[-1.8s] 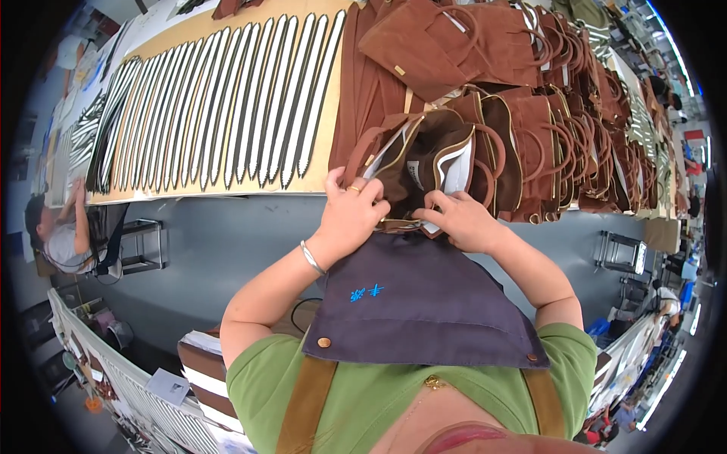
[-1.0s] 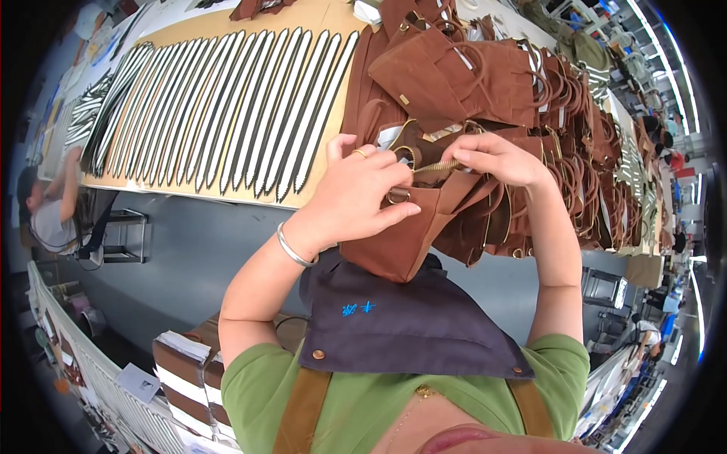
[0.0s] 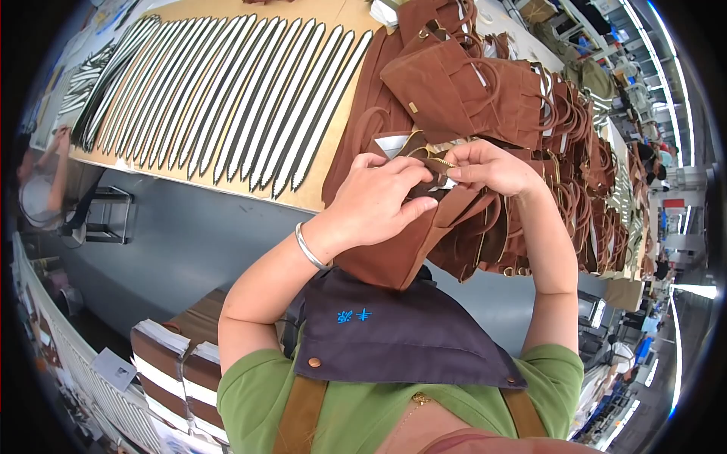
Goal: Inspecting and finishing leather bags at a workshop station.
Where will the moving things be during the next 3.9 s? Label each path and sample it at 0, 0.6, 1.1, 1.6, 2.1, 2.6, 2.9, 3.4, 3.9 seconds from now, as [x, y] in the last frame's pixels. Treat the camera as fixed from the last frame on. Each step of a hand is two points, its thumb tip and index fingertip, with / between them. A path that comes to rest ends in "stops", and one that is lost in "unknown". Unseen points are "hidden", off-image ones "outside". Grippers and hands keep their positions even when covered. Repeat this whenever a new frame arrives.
left hand: [425, 203]/[424, 181] [429, 216]/[422, 212] [428, 216]/[420, 211] [428, 217]/[419, 214] [437, 225]/[424, 222] [436, 237]/[424, 232] [425, 234]/[417, 232] [424, 228]/[418, 231] [423, 227]/[414, 230]
right hand: [448, 174]/[447, 178] [444, 192]/[446, 195] [452, 201]/[451, 202] [446, 200]/[455, 202] [447, 202]/[443, 200] [442, 208]/[437, 207] [444, 215]/[435, 213] stops

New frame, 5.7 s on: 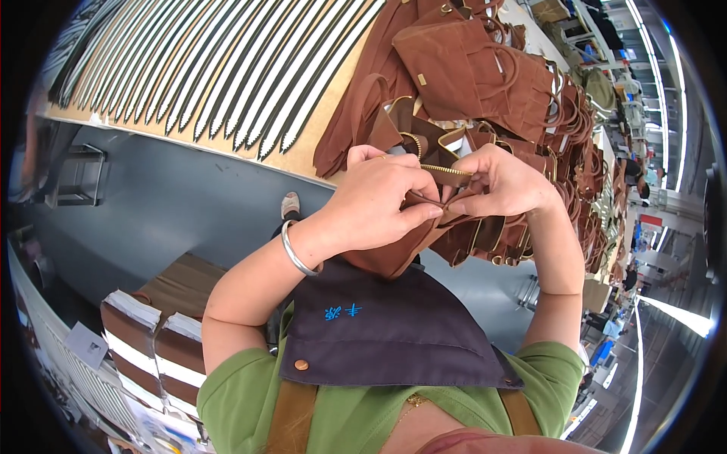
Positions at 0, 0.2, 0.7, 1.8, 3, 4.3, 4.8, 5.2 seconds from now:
brown leather handbag with gold zipper: [413, 195] [411, 192] [401, 189] [419, 188] [422, 184] [438, 195] [427, 189] [431, 198]
left hand: [430, 217]/[426, 208] [430, 212]/[425, 207] [427, 170]/[423, 155] [438, 174]/[434, 172] [445, 207]/[442, 190] [389, 150]/[398, 145] [376, 155]/[389, 137] [392, 168]/[412, 144]
right hand: [455, 214]/[442, 201] [452, 212]/[437, 198] [436, 205]/[439, 173] [454, 191]/[461, 186] [469, 192]/[482, 160] [490, 189]/[490, 171] [463, 178]/[462, 161] [482, 193]/[480, 184]

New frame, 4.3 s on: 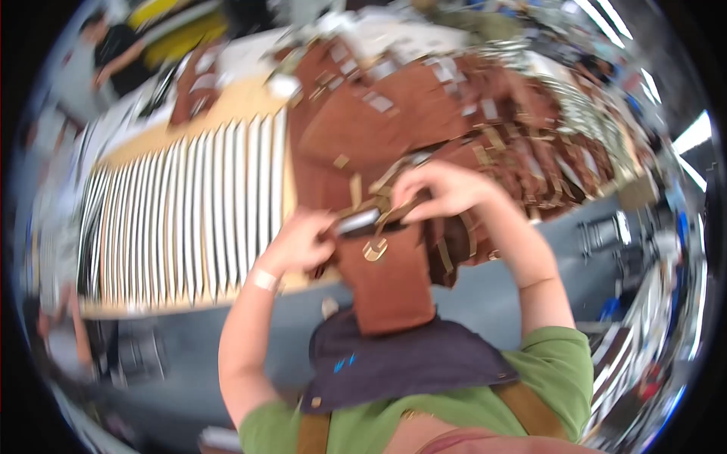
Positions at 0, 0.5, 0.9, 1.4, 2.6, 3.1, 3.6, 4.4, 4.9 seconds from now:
left hand: [327, 243]/[333, 235] [317, 254]/[320, 235] [341, 253]/[347, 224] [347, 231]/[344, 217] [345, 257]/[338, 245] [355, 261]/[348, 249] [360, 274]/[353, 261] [361, 276]/[357, 269] [359, 275]/[353, 268]
right hand: [410, 220]/[399, 208] [395, 223]/[385, 212] [414, 224]/[407, 219] [424, 223]/[416, 218] [370, 243]/[368, 241] [376, 249]/[370, 251] [388, 252]/[373, 255] [393, 267]/[384, 267] [393, 271]/[381, 270]

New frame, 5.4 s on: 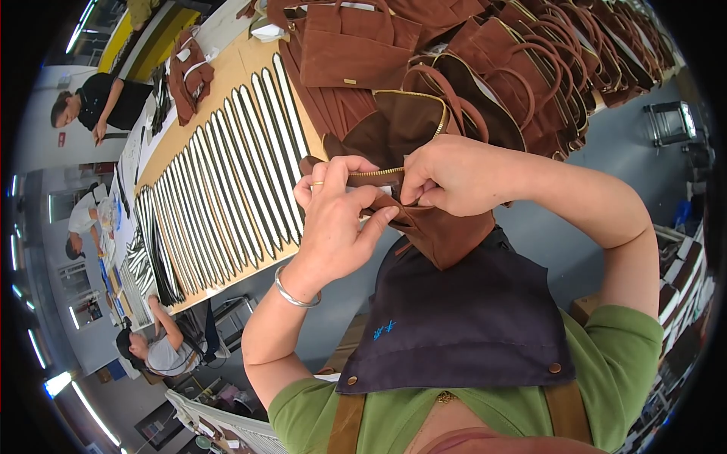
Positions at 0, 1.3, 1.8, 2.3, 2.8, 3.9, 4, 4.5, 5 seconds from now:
left hand: [388, 214]/[381, 209] [382, 216]/[378, 205] [382, 193]/[375, 185] [383, 189]/[374, 180] [389, 179]/[376, 175] stops
right hand: [432, 198]/[415, 202] [418, 220]/[421, 203] [415, 180]/[411, 167] [417, 169]/[417, 163] stops

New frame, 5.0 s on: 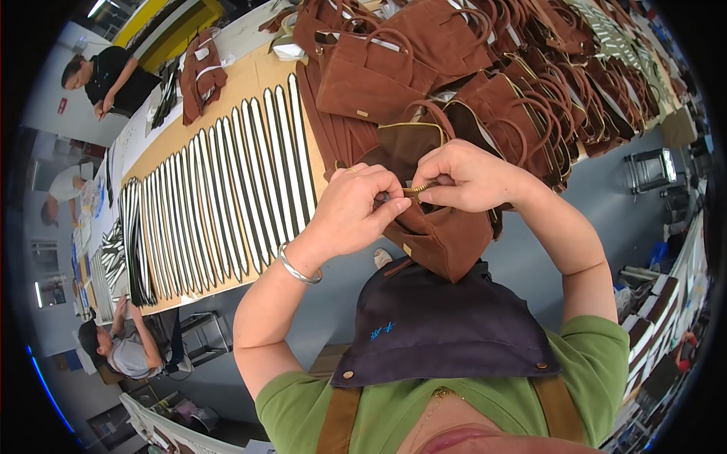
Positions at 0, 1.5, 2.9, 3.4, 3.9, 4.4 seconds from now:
left hand: [401, 204]/[390, 201] [413, 213]/[404, 203] [380, 216]/[375, 208] [391, 213]/[384, 206] stops
right hand: [426, 199]/[425, 196] [433, 209]/[430, 206] [404, 237]/[411, 220] [402, 231]/[410, 220] [407, 235]/[414, 221] [422, 220]/[417, 219]

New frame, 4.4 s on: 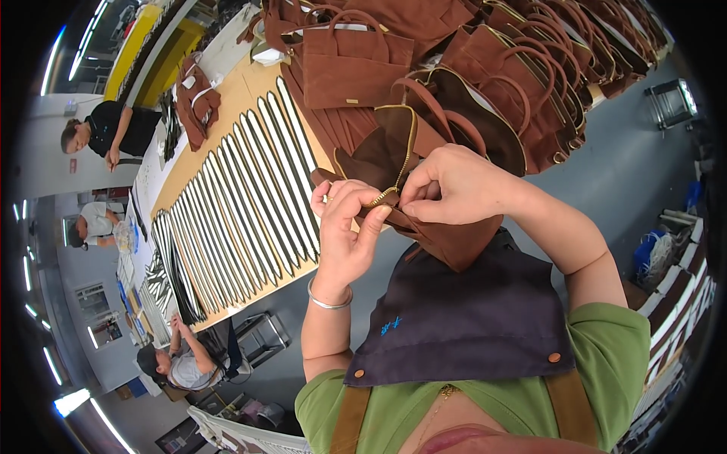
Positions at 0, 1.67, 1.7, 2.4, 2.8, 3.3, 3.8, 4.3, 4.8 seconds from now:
brown leather handbag with gold zipper: [413, 188] [424, 194] [424, 195] [423, 207] [409, 207] [405, 210] [402, 209] [394, 212] [386, 208]
left hand: [388, 207]/[381, 204] [404, 213]/[395, 207] [404, 214]/[395, 207] [402, 228]/[389, 207] [395, 217]/[384, 200] [394, 231]/[386, 220] [396, 235]/[389, 221] [376, 244]/[362, 231] [382, 234]/[378, 224]
right hand: [416, 211]/[414, 210] [427, 231]/[431, 221] [428, 232]/[432, 219] [443, 231]/[445, 212] [434, 225]/[431, 207] [421, 217]/[421, 218] [424, 222]/[427, 220] [438, 208]/[427, 205] [419, 210]/[405, 205]

